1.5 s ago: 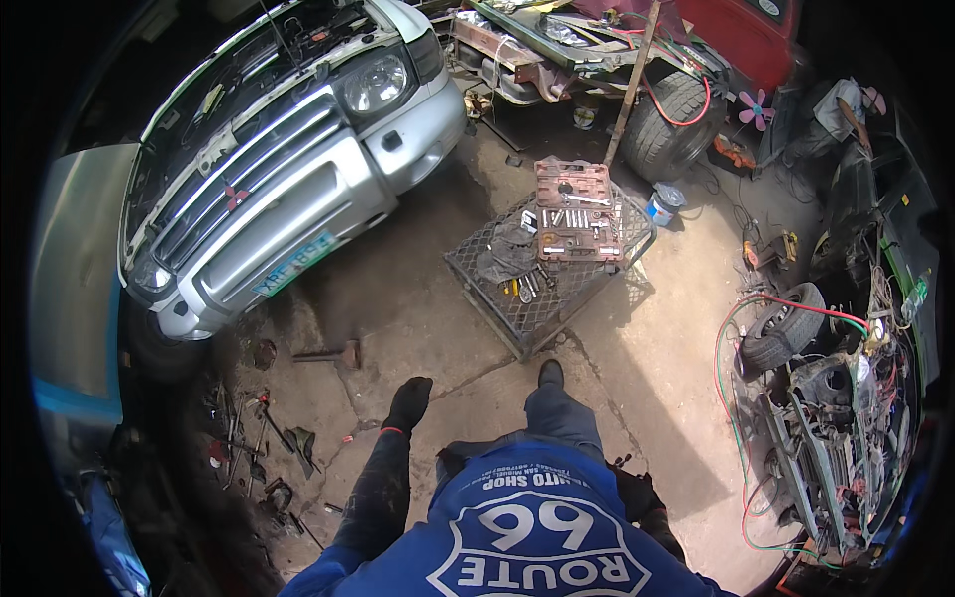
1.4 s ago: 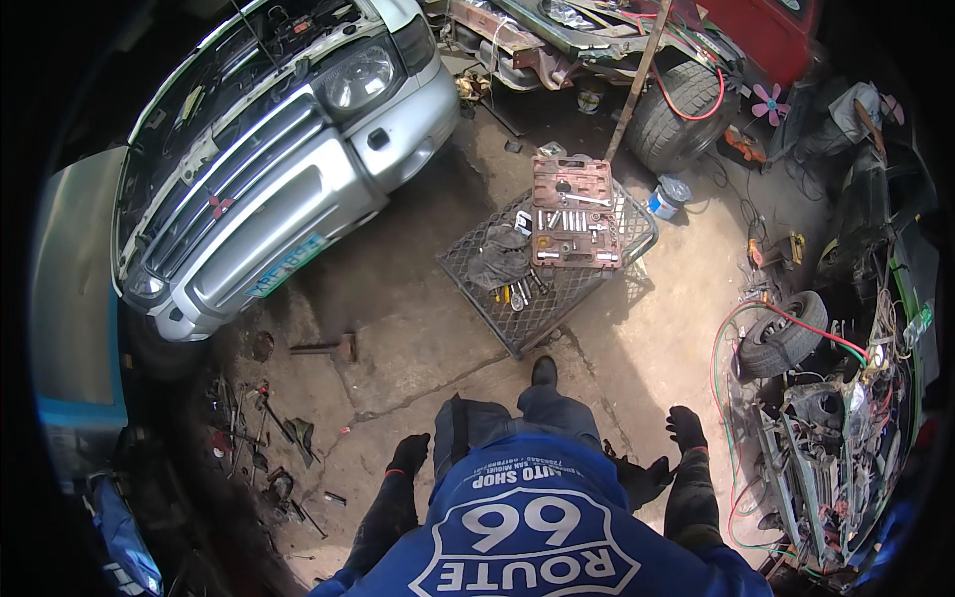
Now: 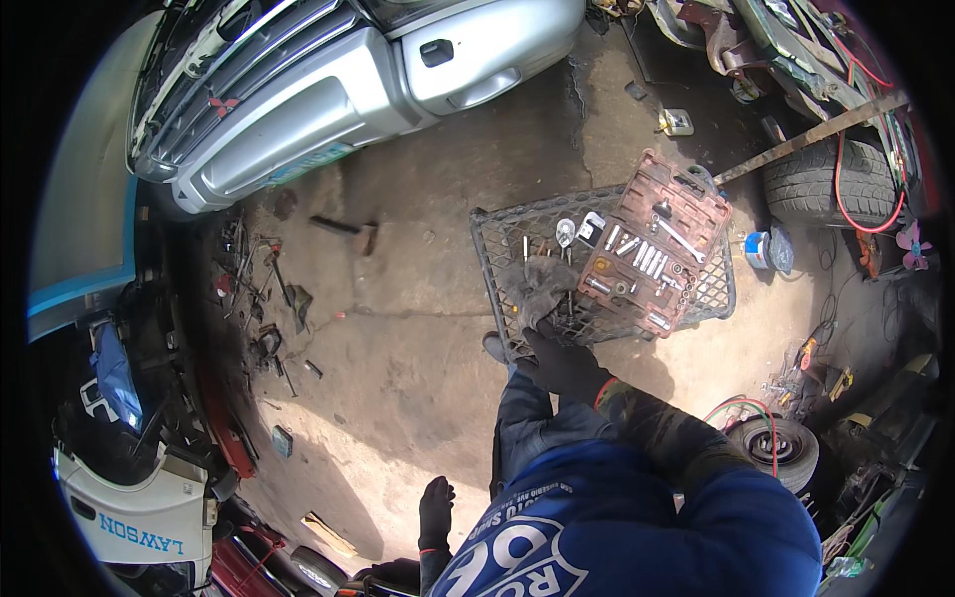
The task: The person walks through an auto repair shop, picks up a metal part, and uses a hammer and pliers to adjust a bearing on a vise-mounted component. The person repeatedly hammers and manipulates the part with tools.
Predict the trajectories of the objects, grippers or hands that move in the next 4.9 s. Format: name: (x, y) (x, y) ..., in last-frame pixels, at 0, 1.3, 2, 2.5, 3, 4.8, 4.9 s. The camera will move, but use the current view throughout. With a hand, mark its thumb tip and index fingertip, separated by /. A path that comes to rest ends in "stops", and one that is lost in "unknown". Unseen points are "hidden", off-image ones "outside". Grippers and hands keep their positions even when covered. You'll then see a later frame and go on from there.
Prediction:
shiny steel bearing: hidden (602, 315) (589, 333) (611, 324) (496, 378) hidden hidden
left hand: (442, 483)/(446, 479) (546, 349)/(547, 319) (566, 325)/(587, 306) (553, 336)/(573, 319) (475, 371)/(505, 364) (425, 539)/(432, 537) (411, 552)/(416, 548)
right hand: (526, 362)/(532, 331) (612, 313)/(598, 301) (579, 356)/(575, 303) (592, 345)/(587, 296) (664, 253)/(668, 254) (291, 509)/(293, 507) (291, 505)/(294, 503)

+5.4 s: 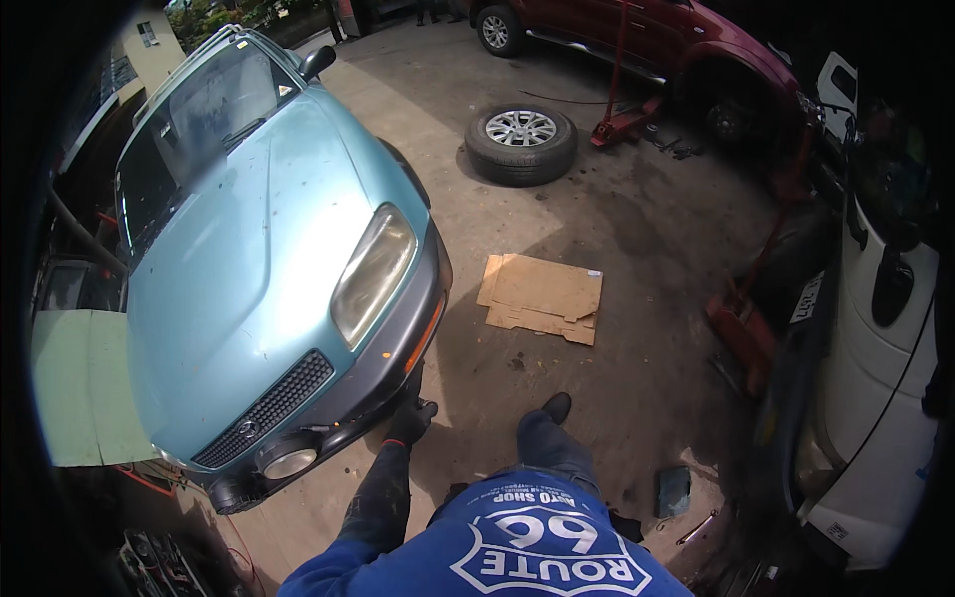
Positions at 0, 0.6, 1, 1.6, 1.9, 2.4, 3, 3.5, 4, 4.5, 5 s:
shiny steel bearing: hidden hidden hidden (702, 109) (729, 112) (769, 137) hidden hidden (829, 188) (841, 182) (857, 190)
left hand: (431, 409)/(425, 416) (483, 333)/(480, 339) (574, 141)/(569, 145) (704, 108)/(703, 113) (728, 108)/(728, 114) (737, 113)/(736, 117) (707, 111)/(706, 114) (757, 135)/(755, 138) (785, 154)/(782, 156) (796, 167)/(793, 169) (836, 173)/(834, 174)
right hand: (632, 528)/(627, 530) (698, 313)/(699, 309) (681, 347)/(673, 356) (729, 133)/(729, 139) (729, 110)/(727, 112) (769, 135)/(770, 138) (793, 173)/(795, 176) (812, 203)/(812, 204) (831, 188)/(829, 189) (843, 183)/(841, 182) (856, 188)/(855, 190)

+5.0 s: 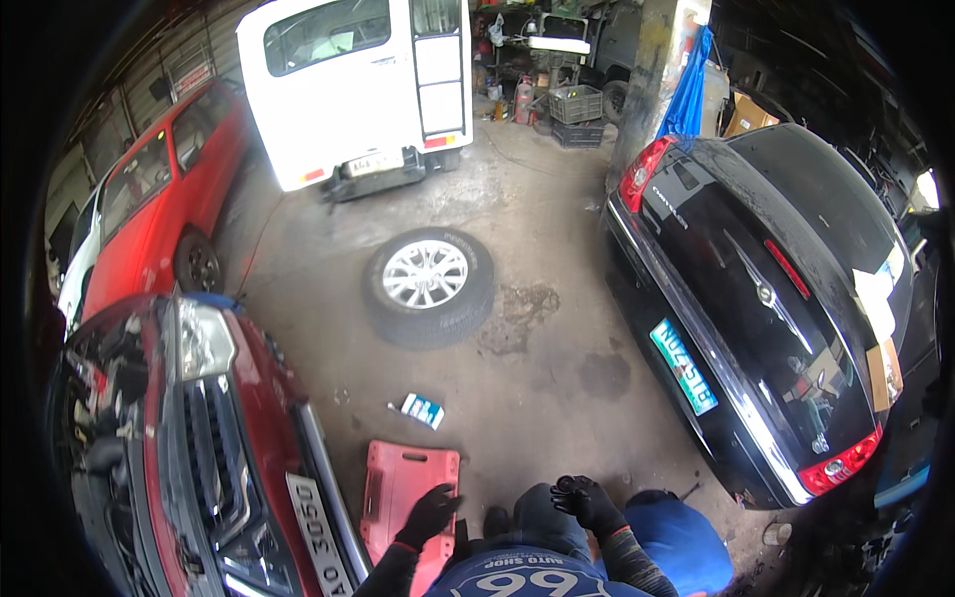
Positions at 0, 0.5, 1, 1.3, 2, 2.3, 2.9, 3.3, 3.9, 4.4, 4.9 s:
shiny steel bearing: (564, 490) (564, 304) (554, 181) (572, 140) (564, 99) (562, 87) (590, 82) (611, 88) (656, 119) (650, 135) (653, 144)
left hand: (463, 509)/(458, 494) (545, 304)/(542, 279) (550, 183)/(549, 181) (566, 141)/(568, 139) (548, 99)/(549, 104) (561, 90)/(560, 90) (588, 86)/(588, 86) (609, 89)/(611, 88) (632, 106)/(632, 109) (622, 112)/(619, 113) (684, 120)/(684, 122)
right hand: (560, 497)/(555, 488) (542, 300)/(534, 295) (563, 181)/(551, 179) (579, 142)/(568, 142) (562, 91)/(554, 89) (566, 86)/(562, 84) (593, 79)/(592, 80) (610, 87)/(609, 88) (657, 119)/(655, 120) (652, 135)/(649, 135) (653, 143)/(652, 144)

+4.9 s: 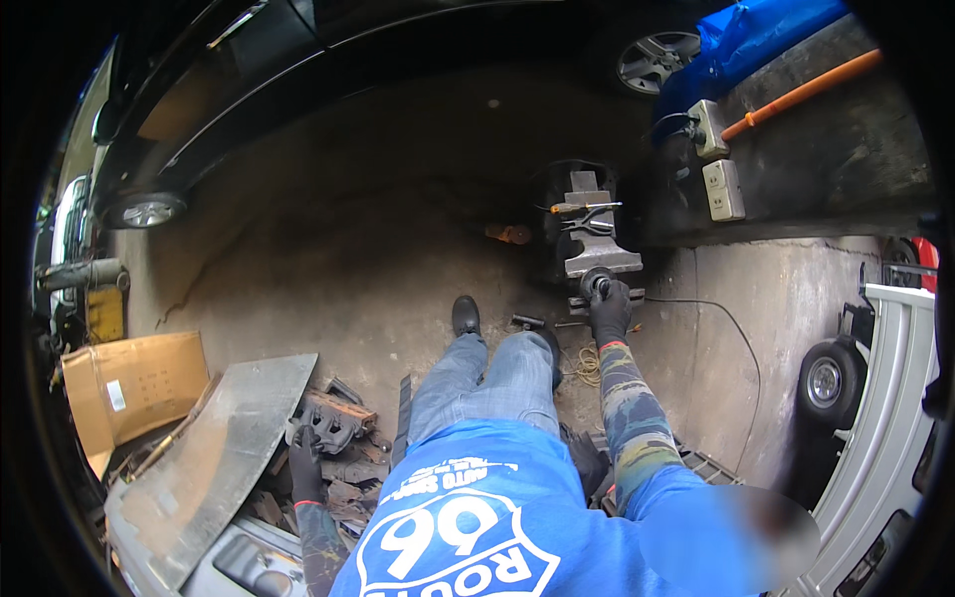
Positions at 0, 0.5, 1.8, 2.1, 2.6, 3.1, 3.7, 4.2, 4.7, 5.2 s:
shiny steel bearing: (601, 285) (599, 287) hidden hidden (592, 303) (542, 314) (484, 295) (496, 286) (488, 264) (487, 271)
black round idler pulley: (595, 282) (595, 282) hidden (603, 300) (595, 297) (543, 312) (476, 294) (488, 286) (478, 263) (479, 270)
left hand: (314, 433)/(315, 429) (311, 415)/(316, 417) (353, 299)/(351, 302) (402, 226)/(401, 229) (560, 275)/(577, 250) (547, 322)/(557, 306) (486, 288)/(488, 289) (501, 280)/(496, 282) (496, 259)/(484, 263) (495, 260)/(485, 267)
right hand: (595, 292)/(606, 285) (594, 294)/(603, 288) (565, 295)/(607, 275) (618, 293)/(613, 288) (628, 313)/(602, 281) (556, 317)/(554, 320) (606, 347)/(586, 338) (558, 351)/(558, 352) (592, 347)/(579, 331) (554, 354)/(559, 362)

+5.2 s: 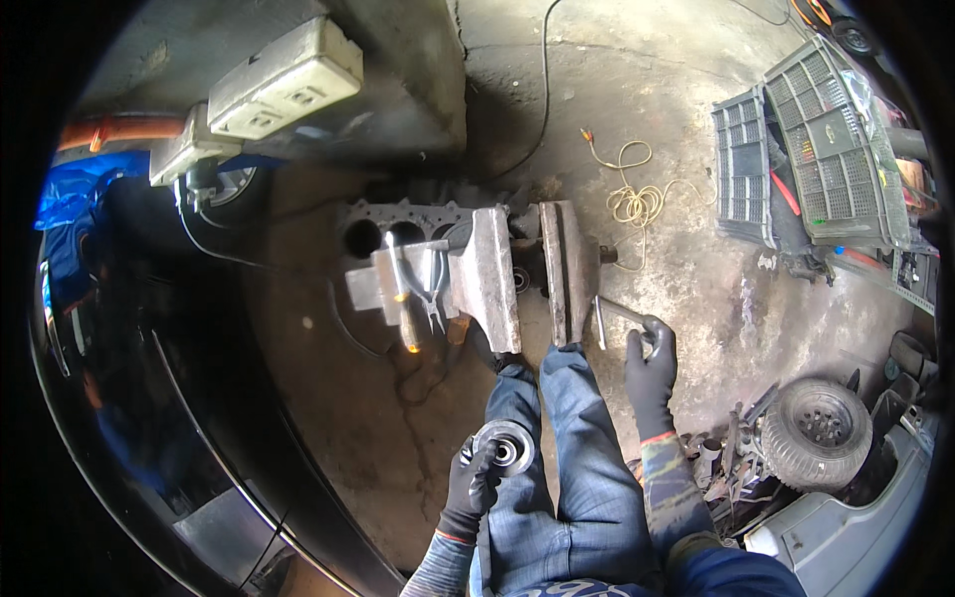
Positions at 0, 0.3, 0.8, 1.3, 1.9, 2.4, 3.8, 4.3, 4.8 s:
shiny steel bearing: (506, 449) (501, 454) (481, 466) (494, 467) (481, 473) (484, 462) (532, 374) (503, 370) (503, 356)
black round idler pulley: (504, 448) (500, 452) (480, 464) (492, 466) (479, 472) (482, 461) (529, 371) (501, 366) (499, 352)
small worn bearing: (519, 279) (519, 279) (530, 330) (538, 375) (377, 284) (360, 288) stops
steel vise handle: (600, 319) (600, 319) hidden hidden hidden hidden (601, 327) (608, 259) (606, 238)
left hand: (491, 443)/(500, 445) (486, 446)/(498, 449) (469, 459)/(481, 459) (481, 461)/(492, 457) (468, 468)/(479, 463) (474, 461)/(483, 457) (519, 378)/(518, 356) (492, 364)/(492, 347) (488, 355)/(490, 340)
right hand: (629, 329)/(642, 318) (548, 363)/(540, 351) (520, 272)/(508, 262) (542, 365)/(542, 367) (391, 266)/(388, 253) (661, 224)/(661, 205) (642, 295)/(590, 323) (618, 229)/(588, 246) (606, 188)/(586, 215)

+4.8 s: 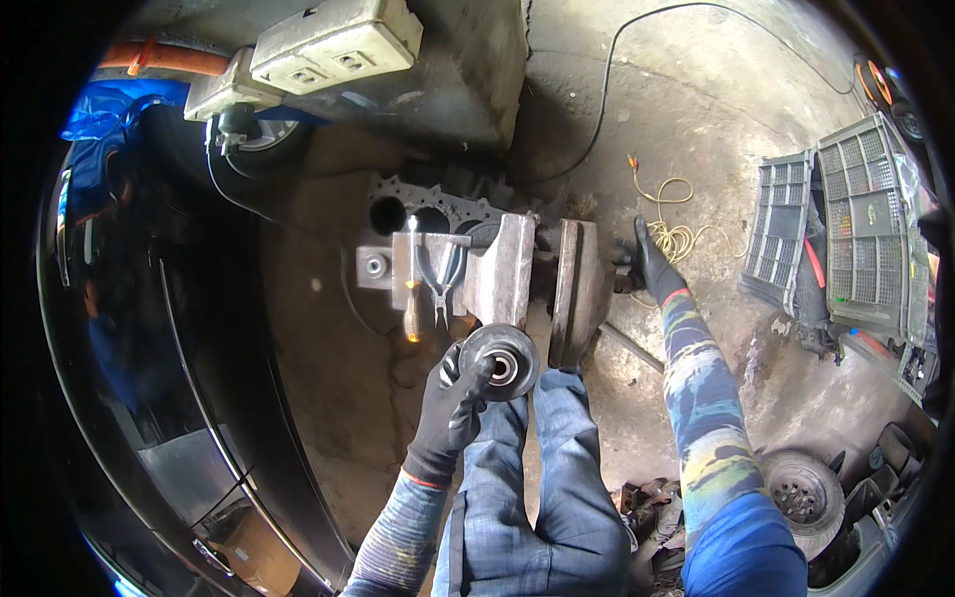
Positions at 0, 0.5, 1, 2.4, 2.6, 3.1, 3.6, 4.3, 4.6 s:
shiny steel bearing: (501, 366) (520, 354) (553, 302) (553, 300) (544, 299) (474, 311) (522, 309) (563, 289) (570, 292)
black round idler pulley: (498, 361) (517, 349) (552, 300) (552, 295) (543, 296) (481, 309) (528, 303) (561, 288) (568, 291)
metal hammer: (630, 346) (630, 346) (630, 346) (630, 346) (630, 346) (614, 329) (606, 344) (581, 388) (596, 393)
steel vise handle: (630, 269) (653, 246) (652, 239) (652, 239) hidden hidden hidden hidden hidden
left hand: (487, 361)/(493, 347) (508, 350)/(513, 329) (491, 320)/(477, 286) (556, 325)/(537, 272) (549, 325)/(529, 270) (492, 330)/(453, 274) (536, 337)/(503, 280) (569, 331)/(530, 254) (572, 328)/(537, 254)
right hand: (641, 219)/(615, 241) (684, 286)/(684, 229) (533, 332)/(562, 254) (613, 358)/(613, 349) (611, 398)/(621, 385) (597, 337)/(604, 325) (601, 355)/(612, 353) (599, 391)/(591, 386) (606, 382)/(596, 383)

